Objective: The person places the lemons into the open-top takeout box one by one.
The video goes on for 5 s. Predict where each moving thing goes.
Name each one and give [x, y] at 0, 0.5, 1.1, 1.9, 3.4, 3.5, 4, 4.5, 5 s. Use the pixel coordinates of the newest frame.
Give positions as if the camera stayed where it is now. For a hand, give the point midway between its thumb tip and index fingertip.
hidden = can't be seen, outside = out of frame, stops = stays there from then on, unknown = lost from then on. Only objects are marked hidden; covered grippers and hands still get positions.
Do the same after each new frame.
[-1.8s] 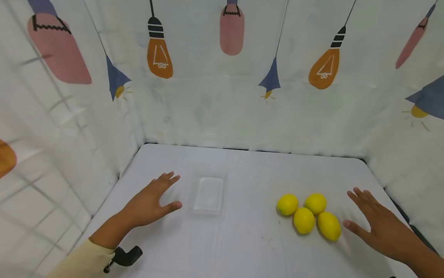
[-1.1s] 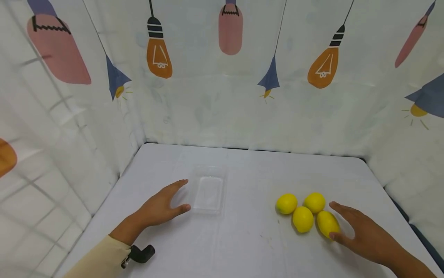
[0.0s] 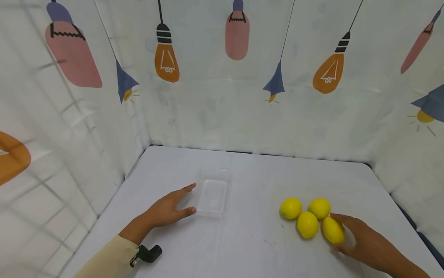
yellow lemon: [333, 230] [334, 230] [332, 219] [316, 204] [288, 196] [286, 196] [276, 195] [270, 194] [261, 193]
right hand: [328, 236] [328, 234] [325, 223] [309, 208] [281, 199] [278, 199] [268, 198] [262, 196] [253, 195]

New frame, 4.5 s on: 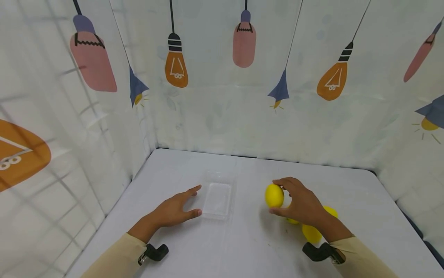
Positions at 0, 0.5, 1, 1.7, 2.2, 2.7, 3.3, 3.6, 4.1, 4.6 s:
yellow lemon: [274, 196] [266, 195] [258, 195] [246, 194] [239, 193] [231, 194] [225, 195] [220, 195] [216, 196] [212, 198]
right hand: [266, 199] [257, 198] [249, 197] [237, 196] [229, 196] [221, 196] [214, 197] [210, 197] [205, 198] [202, 199]

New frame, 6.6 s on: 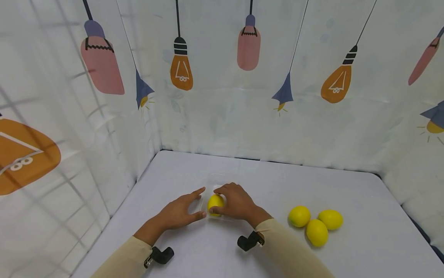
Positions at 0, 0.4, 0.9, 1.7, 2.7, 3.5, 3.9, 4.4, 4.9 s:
right hand: [204, 204] [206, 203] [217, 202] [240, 204] [264, 206] [281, 209] [286, 211] [291, 215] [291, 216]

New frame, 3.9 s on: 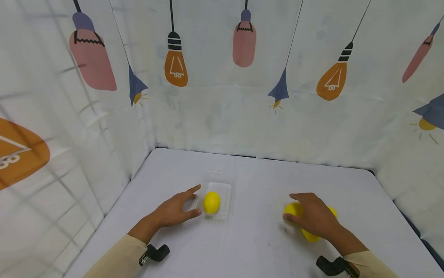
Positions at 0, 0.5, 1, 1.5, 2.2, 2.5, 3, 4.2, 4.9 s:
yellow lemon: [293, 212] [293, 213] [293, 213] [292, 212] [287, 208] [282, 205] [273, 201] [250, 195] [238, 195]
right hand: [282, 208] [287, 212] [286, 213] [283, 213] [280, 209] [275, 206] [265, 201] [241, 197] [229, 196]

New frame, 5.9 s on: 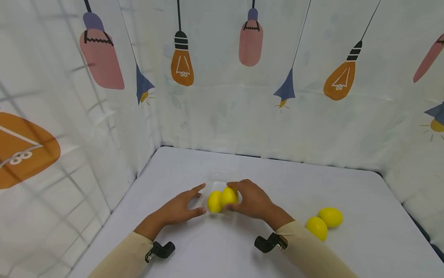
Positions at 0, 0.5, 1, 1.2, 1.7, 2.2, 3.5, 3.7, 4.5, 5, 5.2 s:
right hand: [219, 198] [218, 198] [218, 201] [218, 202] [220, 200] [233, 200] [262, 203] [266, 205] [284, 209] [293, 214] [296, 216]

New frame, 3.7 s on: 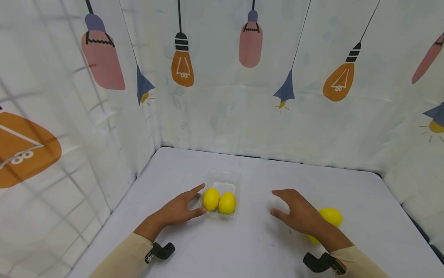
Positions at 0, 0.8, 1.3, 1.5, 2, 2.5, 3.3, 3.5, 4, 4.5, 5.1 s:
yellow lemon: [313, 239] [313, 239] [313, 239] [313, 239] [313, 239] [313, 227] [309, 226] [309, 226] [304, 225] [294, 220] [279, 207]
right hand: [266, 205] [284, 210] [293, 215] [296, 216] [302, 222] [306, 230] [304, 232] [303, 233] [298, 230] [289, 224] [275, 210]

